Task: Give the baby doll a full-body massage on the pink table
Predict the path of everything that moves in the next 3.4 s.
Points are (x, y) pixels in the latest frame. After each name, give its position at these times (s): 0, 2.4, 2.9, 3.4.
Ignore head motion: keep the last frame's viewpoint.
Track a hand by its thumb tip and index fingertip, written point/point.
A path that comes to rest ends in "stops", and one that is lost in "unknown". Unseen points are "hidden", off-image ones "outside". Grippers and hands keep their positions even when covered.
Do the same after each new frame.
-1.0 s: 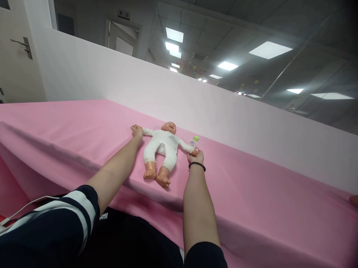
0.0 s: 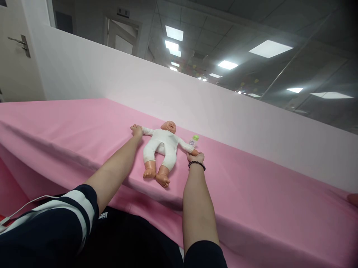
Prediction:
left hand: (142, 124)/(140, 124) (156, 135)/(157, 127) stops

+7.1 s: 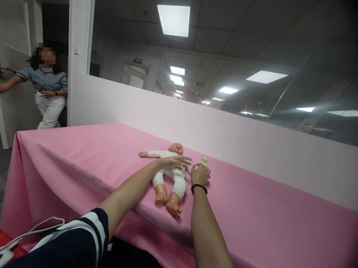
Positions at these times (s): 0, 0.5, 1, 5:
baby doll in white onesie: (173, 165) (173, 164) (173, 165) (182, 175)
right hand: (196, 166)/(197, 166) (185, 164)/(188, 163) (183, 163)/(186, 165) (185, 164)/(187, 166)

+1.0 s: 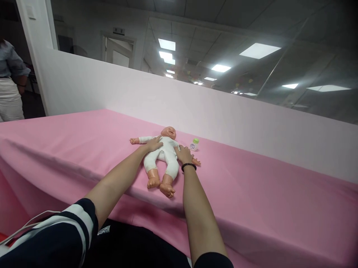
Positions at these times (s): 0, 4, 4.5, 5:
baby doll in white onesie: (166, 148) (174, 157) (164, 148) (166, 148)

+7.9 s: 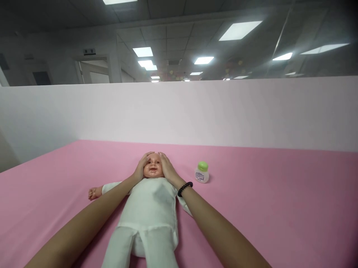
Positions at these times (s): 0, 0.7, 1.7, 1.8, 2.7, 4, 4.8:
right hand: (161, 153)/(158, 152) (159, 155)/(158, 152) (161, 160)/(160, 153) (161, 160)/(160, 152) (161, 160)/(160, 152) (159, 159)/(160, 153) (161, 156)/(160, 153)

